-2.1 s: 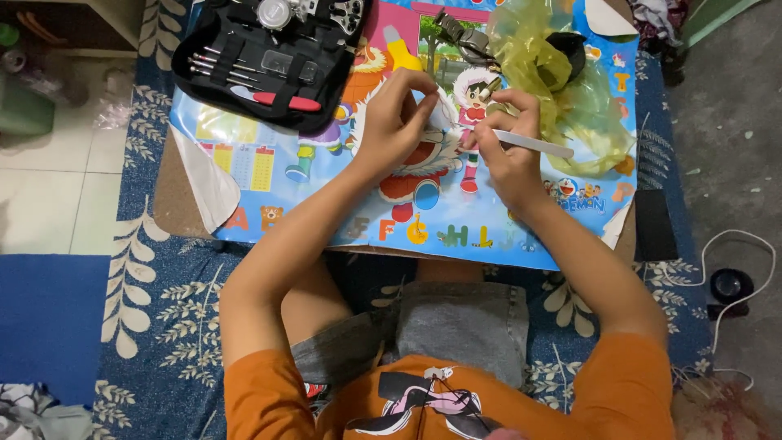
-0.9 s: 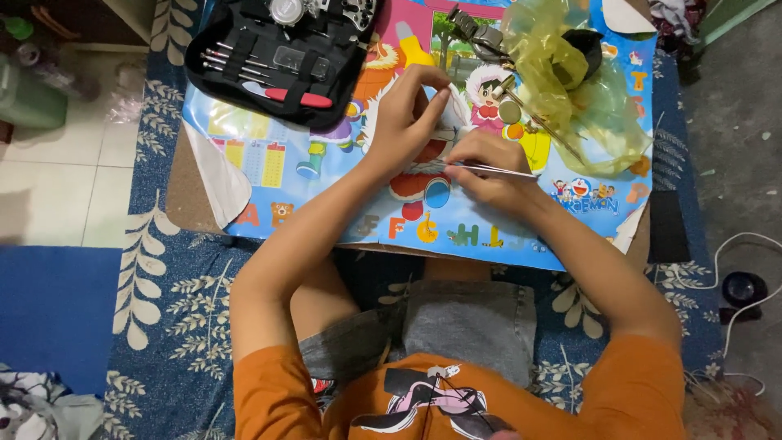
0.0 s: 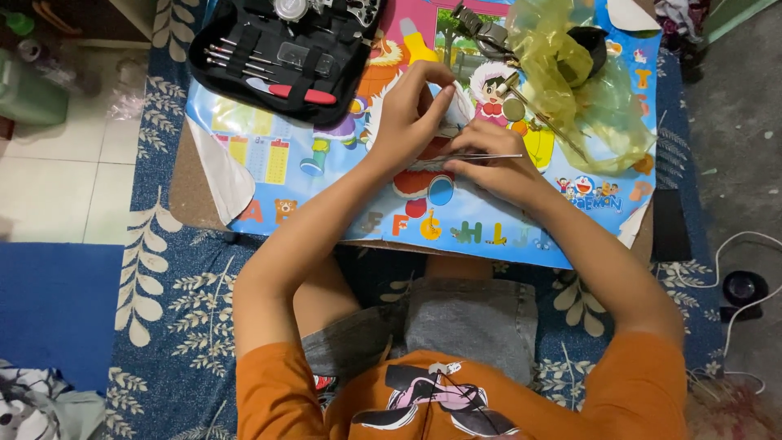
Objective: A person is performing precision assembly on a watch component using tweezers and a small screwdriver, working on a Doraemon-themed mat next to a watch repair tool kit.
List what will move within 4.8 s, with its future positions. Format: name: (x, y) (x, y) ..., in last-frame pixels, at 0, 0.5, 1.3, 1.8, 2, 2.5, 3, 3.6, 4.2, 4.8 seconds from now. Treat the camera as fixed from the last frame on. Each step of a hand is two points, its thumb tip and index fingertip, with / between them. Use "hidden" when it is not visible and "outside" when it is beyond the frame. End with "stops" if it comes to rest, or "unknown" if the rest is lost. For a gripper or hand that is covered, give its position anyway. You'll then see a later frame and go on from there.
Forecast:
metal tweezers: (474, 156) (476, 152) (518, 127) (547, 115) (545, 118) (510, 155) (498, 174) (493, 196) (541, 127) (557, 117)
small clear plastic bag: (461, 104) (461, 105) (463, 110) (464, 112) (465, 109) (462, 106) (463, 104) (451, 95) (473, 119) (472, 117)
left hand: (450, 94)/(450, 81) (451, 96)/(451, 84) (452, 97)/(454, 83) (456, 99)/(458, 86) (456, 97)/(457, 84) (452, 93)/(453, 82) (452, 93)/(454, 82) (440, 82)/(440, 71) (467, 107)/(468, 95) (465, 106)/(466, 93)
right hand: (448, 168)/(448, 157) (450, 164)/(451, 162) (483, 134)/(481, 143) (511, 111)/(515, 120) (509, 113)/(510, 116) (484, 171)/(471, 167) (471, 194)/(456, 187) (466, 201)/(485, 198) (509, 130)/(499, 147) (534, 106)/(525, 119)

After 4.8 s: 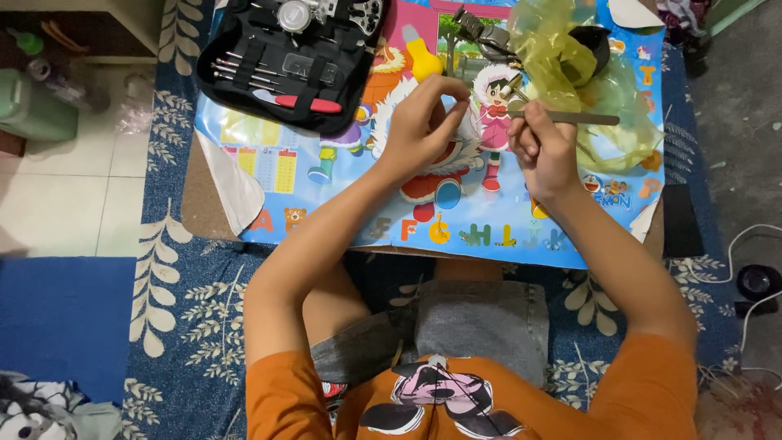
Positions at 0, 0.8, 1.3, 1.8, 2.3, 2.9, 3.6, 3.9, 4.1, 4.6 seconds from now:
metal tweezers: (557, 117) (548, 148) (485, 166) (482, 164) (500, 167) (513, 155) (528, 146) (537, 149) (540, 152) (534, 156)
right hand: (533, 108)/(525, 121) (510, 138)/(499, 154) (458, 170)/(466, 168) (460, 169)/(468, 167) (469, 164)/(482, 177) (485, 140)/(498, 162) (500, 141)/(511, 158) (506, 164)/(532, 165) (514, 178)/(537, 168) (511, 171)/(539, 166)

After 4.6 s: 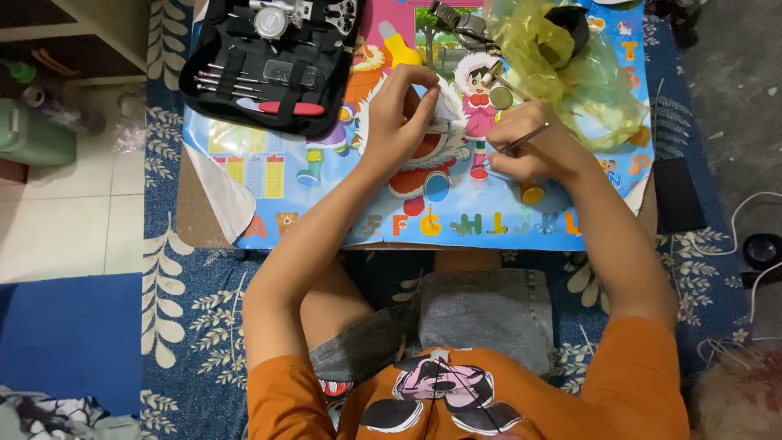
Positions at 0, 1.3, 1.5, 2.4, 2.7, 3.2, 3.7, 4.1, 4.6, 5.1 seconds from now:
metal tweezers: (518, 141) (523, 109) (518, 111) (538, 89) (484, 133) (479, 137) (455, 159) stops
small clear plastic bag: (446, 105) (449, 111) (449, 112) (450, 112) (452, 111) (450, 105) (461, 109) (461, 107) (463, 128) (461, 132)
left hand: (435, 95)/(435, 84) (439, 103)/(440, 92) (440, 103)/(441, 92) (445, 114)/(446, 74) (446, 103)/(446, 78) (441, 99)/(437, 85) (448, 108)/(443, 91) (449, 107)/(443, 86) (460, 120)/(458, 88) (457, 121)/(451, 104)
right hand: (497, 158)/(524, 150) (489, 108)/(492, 127) (483, 109)/(490, 129) (510, 78)/(504, 100) (464, 118)/(463, 109) (466, 120)/(465, 111) (477, 110)/(479, 95) (480, 113)/(480, 110) (473, 120)/(474, 121) (465, 124)/(465, 126)

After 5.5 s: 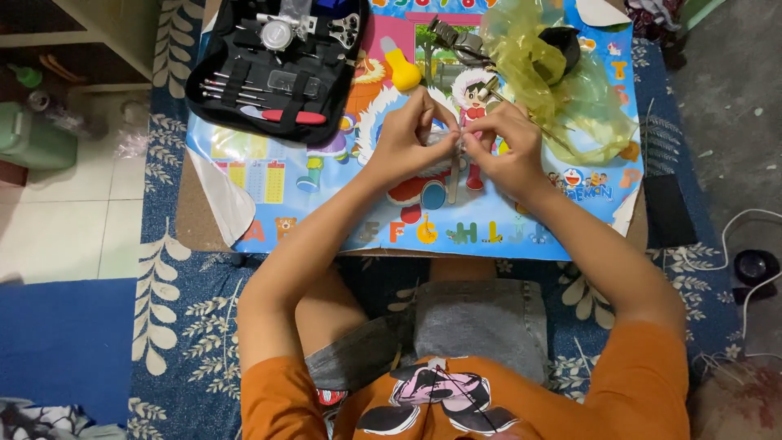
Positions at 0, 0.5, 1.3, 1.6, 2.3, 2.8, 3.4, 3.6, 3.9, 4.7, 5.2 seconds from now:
left hand: (457, 133)/(429, 128) (454, 132)/(435, 117) (448, 138)/(441, 112) (450, 140)/(424, 121) (439, 135)/(423, 116) (440, 137)/(424, 111) (438, 136)/(417, 113) (441, 141)/(418, 119) (443, 138)/(419, 117) (444, 128)/(415, 95) (454, 139)/(450, 110)
right hand: (463, 134)/(464, 135) (467, 132)/(466, 132) (471, 133)/(473, 130) (472, 133)/(474, 130) (471, 135)/(472, 130) (473, 133)/(475, 130) (470, 138)/(471, 135) (469, 139)/(470, 135) (476, 134)/(475, 131) (483, 127)/(484, 123) (480, 132)/(481, 127)

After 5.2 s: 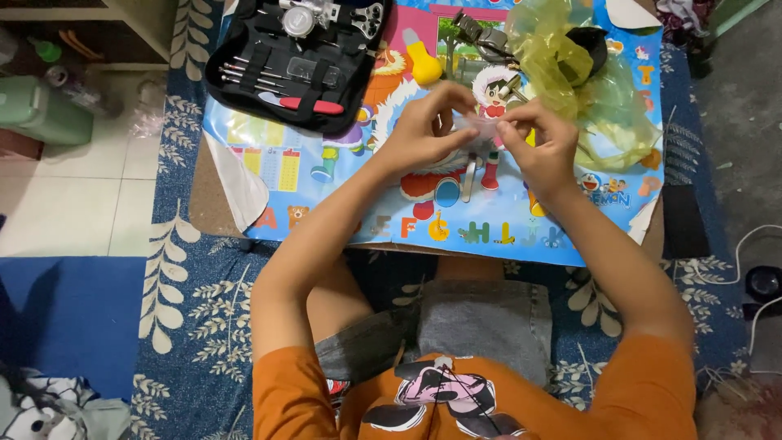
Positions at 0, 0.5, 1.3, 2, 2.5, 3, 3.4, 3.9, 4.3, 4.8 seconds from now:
metal tweezers: (470, 166) (465, 168) (503, 141) (505, 128) (502, 130) (498, 131) (492, 132) (486, 130) (484, 130) (481, 123)
small clear plastic bag: (483, 130) (465, 95) (473, 108) (476, 110) (472, 110) (473, 110) (476, 114) (480, 115) (481, 120) (477, 135)
left hand: (475, 136)/(473, 106) (454, 96)/(450, 87) (457, 102)/(455, 101) (460, 106)/(457, 104) (457, 104)/(455, 104) (457, 104)/(455, 103) (460, 110)/(457, 107) (464, 113)/(462, 110) (468, 115)/(465, 115) (472, 115)/(476, 113)
right hand: (502, 130)/(503, 125) (479, 173)/(461, 167) (490, 140)/(500, 129) (505, 126)/(521, 127) (510, 133)/(513, 130) (504, 135)/(509, 132) (493, 135)/(503, 135) (489, 134)/(499, 133) (484, 129)/(489, 133) (487, 116)/(487, 121)

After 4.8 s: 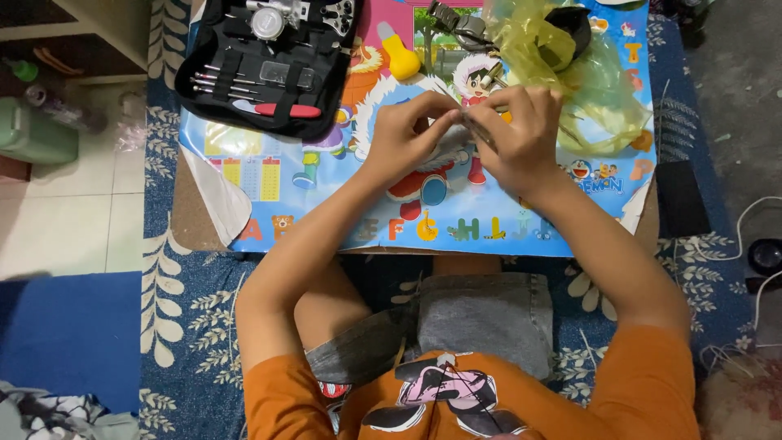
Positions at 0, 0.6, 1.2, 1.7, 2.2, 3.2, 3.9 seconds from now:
metal tweezers: (464, 116) (462, 116) (476, 123) (479, 125) (516, 100) (529, 106) (522, 162)
small clear plastic bag: (461, 130) (458, 124) (469, 124) (469, 125) (479, 126) stops
left hand: (454, 109)/(459, 107) (451, 104)/(455, 101) (459, 114)/(465, 111) (456, 112)/(461, 108) (462, 122)/(463, 117) (463, 124)/(463, 120) (454, 111)/(459, 110)
right hand: (471, 109)/(470, 114) (465, 140)/(474, 142) (462, 122)/(471, 127) (458, 129)/(467, 120) (507, 99)/(494, 83) (515, 85)/(514, 79) (518, 171)/(522, 160)

